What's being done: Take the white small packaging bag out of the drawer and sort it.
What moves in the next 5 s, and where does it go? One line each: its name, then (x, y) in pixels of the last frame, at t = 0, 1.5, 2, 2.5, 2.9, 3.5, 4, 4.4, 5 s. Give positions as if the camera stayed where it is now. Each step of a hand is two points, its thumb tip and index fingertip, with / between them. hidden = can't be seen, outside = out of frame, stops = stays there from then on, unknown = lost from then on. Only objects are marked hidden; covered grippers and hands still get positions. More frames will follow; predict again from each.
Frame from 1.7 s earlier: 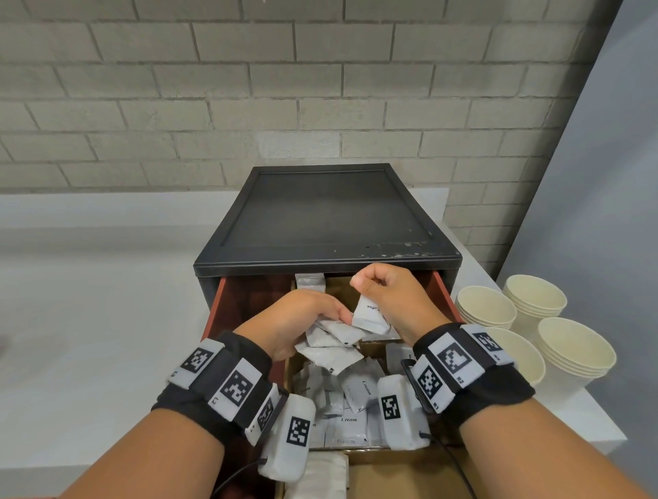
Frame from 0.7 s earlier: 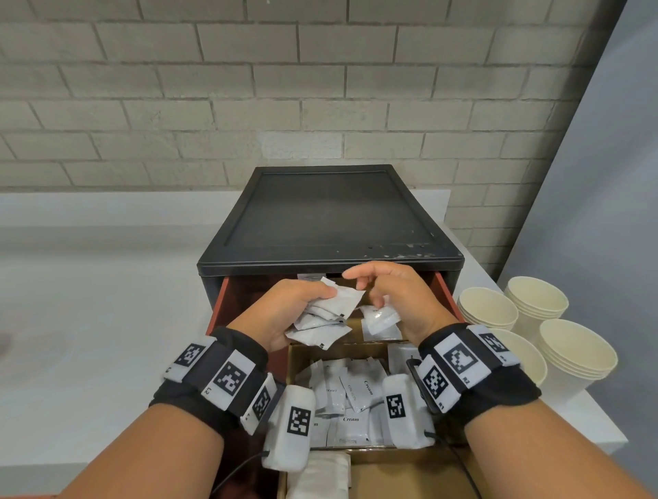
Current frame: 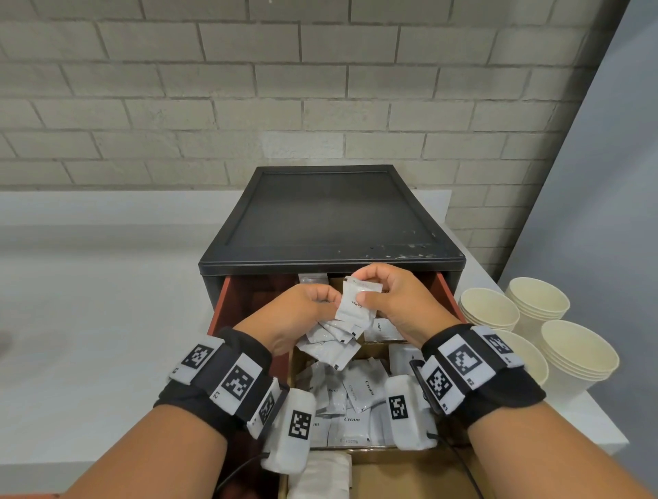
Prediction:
bunch of white sachets: (331, 341) (321, 329) (325, 330) (328, 324) (335, 303) (344, 290) (340, 302) (338, 315) (330, 304)
single white sachet: (382, 329) (330, 290) hidden hidden hidden hidden hidden hidden hidden
left hand: (341, 313)/(349, 314) (328, 304)/(331, 304) (330, 309)/(338, 315) (333, 276)/(345, 312) (323, 249)/(347, 293) (334, 274)/(366, 285) (332, 265)/(364, 299) (355, 304)/(349, 317) (322, 320)/(328, 308)
right hand: (354, 297)/(347, 283) (347, 297)/(350, 315) (304, 336)/(327, 314) (326, 357)/(316, 310) (321, 333)/(319, 296) (321, 315)/(331, 265) (316, 335)/(317, 276) (331, 336)/(334, 310) (320, 326)/(314, 321)

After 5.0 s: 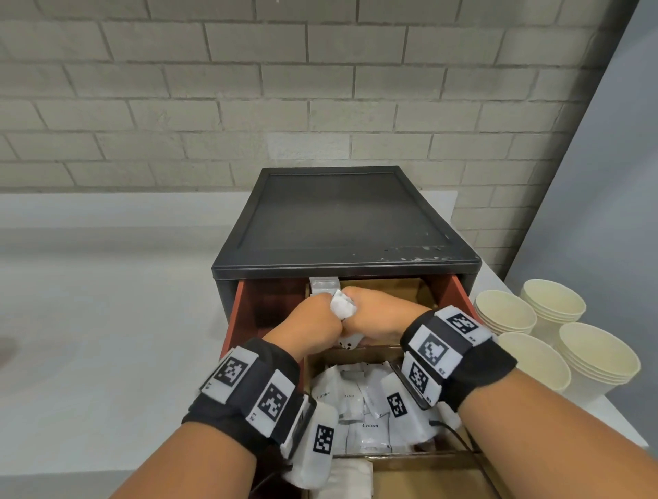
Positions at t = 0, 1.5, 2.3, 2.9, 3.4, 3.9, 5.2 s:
bunch of white sachets: (343, 308) (312, 314) (310, 309) (313, 299) (315, 321) (341, 325) (341, 325)
loose handful of white cream sachets: (356, 391) (356, 391) (356, 391) (356, 391) (356, 391) (356, 391) (370, 403)
left hand: (337, 324)/(341, 311) (316, 278)/(307, 309) (316, 279)/(310, 303) (318, 279)/(317, 305) (316, 282)/(308, 308) (332, 288)/(317, 309) (347, 423)/(340, 402)
right hand: (335, 330)/(327, 324) (329, 342)/(333, 299) (318, 339)/(322, 297) (316, 339)/(325, 327) (318, 304)/(329, 305) (404, 320)/(386, 307) (367, 447)/(360, 360)

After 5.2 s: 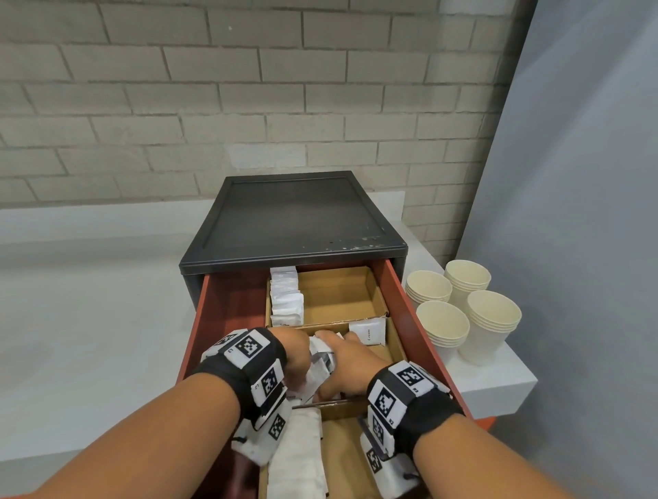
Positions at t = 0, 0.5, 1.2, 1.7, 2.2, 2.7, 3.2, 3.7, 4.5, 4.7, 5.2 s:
loose handful of white cream sachets: (319, 365) (326, 344) (330, 331) (348, 300) (352, 296) (352, 292) (350, 292) (348, 304) (344, 298) (353, 292) (350, 291)
stack of white cream sachets: hidden hidden hidden (309, 332) (304, 316) (308, 311) (306, 309) (318, 303) (308, 320) (310, 318) (310, 333)
left hand: (302, 386)/(298, 372) (326, 372)/(321, 355) (325, 330)/(325, 323) (305, 340)/(314, 320) (300, 319)/(305, 302) (291, 301)/(305, 302) (309, 313)/(303, 289) (320, 293)/(319, 289) (319, 289)/(322, 299) (320, 299)/(322, 307) (329, 309)/(328, 320)
right hand: (318, 401)/(313, 336) (336, 352)/(320, 336) (343, 328)/(345, 321) (358, 301)/(370, 292) (362, 296)/(371, 287) (362, 291)/(376, 283) (360, 294)/(373, 285) (350, 303)/(359, 297) (352, 298)/(357, 291) (358, 290)/(368, 284) (356, 288)/(367, 279)

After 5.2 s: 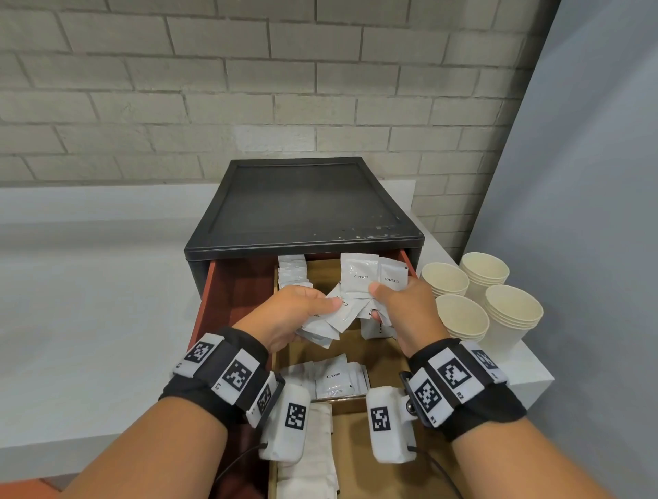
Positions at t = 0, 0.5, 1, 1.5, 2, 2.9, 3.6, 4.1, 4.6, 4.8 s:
loose handful of white cream sachets: (370, 282) (358, 284) (358, 281) (378, 280) (376, 285) (365, 291) (364, 295) (362, 292) (366, 290) (367, 288)
stack of white cream sachets: (322, 325) (309, 333) (320, 331) (308, 291) (324, 325) (313, 301) (329, 320) (326, 311) (312, 300) (316, 317)
left hand: (342, 301)/(341, 312) (338, 300)/(329, 329) (322, 285)/(344, 318) (311, 274)/(309, 268) (339, 300)/(338, 298) (319, 305)/(309, 270) (344, 284)/(353, 292) (324, 308)/(339, 289) (314, 285)/(309, 256) (322, 287)/(334, 282)
right hand: (371, 279)/(382, 270) (364, 275)/(369, 262) (358, 278)/(360, 263) (382, 274)/(389, 268) (366, 293)/(372, 286) (365, 289)/(372, 282) (349, 293)/(346, 300) (340, 301)/(345, 283) (357, 283)/(371, 263) (352, 290)/(364, 265)

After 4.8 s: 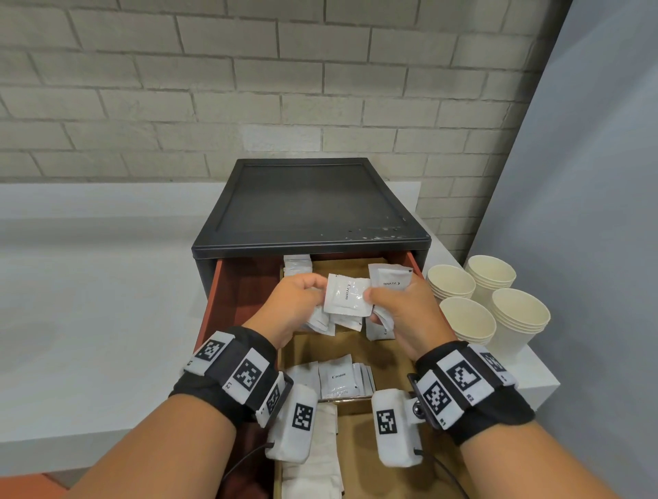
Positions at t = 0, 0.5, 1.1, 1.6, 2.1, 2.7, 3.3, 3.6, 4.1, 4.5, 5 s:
loose handful of white cream sachets: (374, 289) (375, 296) (369, 292) (373, 287) (365, 289) (355, 317) (360, 313) (375, 294) (366, 287) (354, 303) hidden
stack of white cream sachets: (322, 317) (339, 339) (325, 301) (322, 307) (331, 323) (323, 308) (324, 348) (325, 322) (324, 313) (324, 323) (333, 324)
left hand: (329, 287)/(341, 282) (366, 318)/(352, 329) (328, 274)/(334, 274) (329, 276)/(334, 287) (352, 284)/(353, 305) (330, 284)/(334, 291) (367, 318)/(338, 328) (339, 299)/(335, 312) (333, 281)/(333, 297) (337, 292)/(340, 305) (361, 298)/(351, 315)
right hand: (359, 291)/(371, 266) (349, 311)/(353, 292) (355, 297)/(355, 293) (369, 287)/(377, 276) (352, 290)/(342, 283) (355, 317)/(340, 306) (346, 327)/(341, 297) (354, 311)/(352, 269) (362, 294)/(365, 275) (358, 299)/(344, 285) (341, 314)/(342, 288)

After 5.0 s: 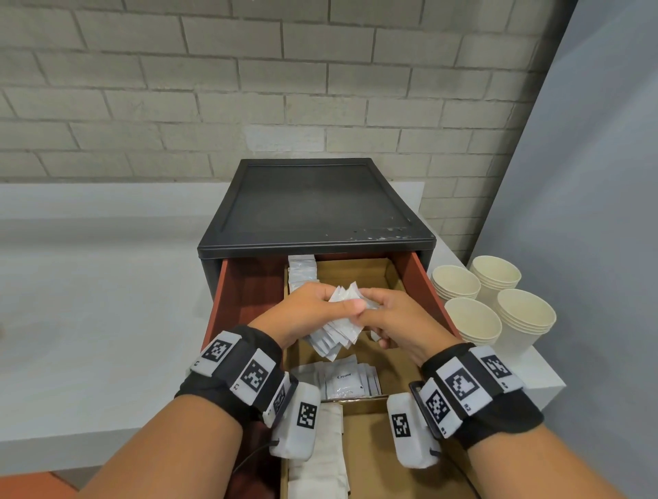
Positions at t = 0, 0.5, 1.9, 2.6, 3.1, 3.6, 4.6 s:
stack of white cream sachets: (338, 324) (303, 281) (317, 299) (323, 308) (332, 309) (344, 311) (326, 295)
few white cream sachets: (344, 379) (344, 379) (344, 379) (365, 319) (359, 311) hidden hidden
single white sachet: hidden hidden hidden (360, 344) (362, 353) (362, 353) (354, 358)
left hand: (367, 299)/(357, 316) (307, 261)/(310, 266) (326, 280)/(325, 286) (331, 292)/(328, 293) (348, 297)/(346, 297) (373, 313)/(359, 314) (335, 280)/(336, 275)
right hand: (347, 314)/(347, 288) (313, 373)/(314, 358) (327, 335)/(347, 339) (358, 319)/(363, 312) (355, 299)/(356, 290) (359, 260)/(338, 291) (361, 352)/(355, 346)

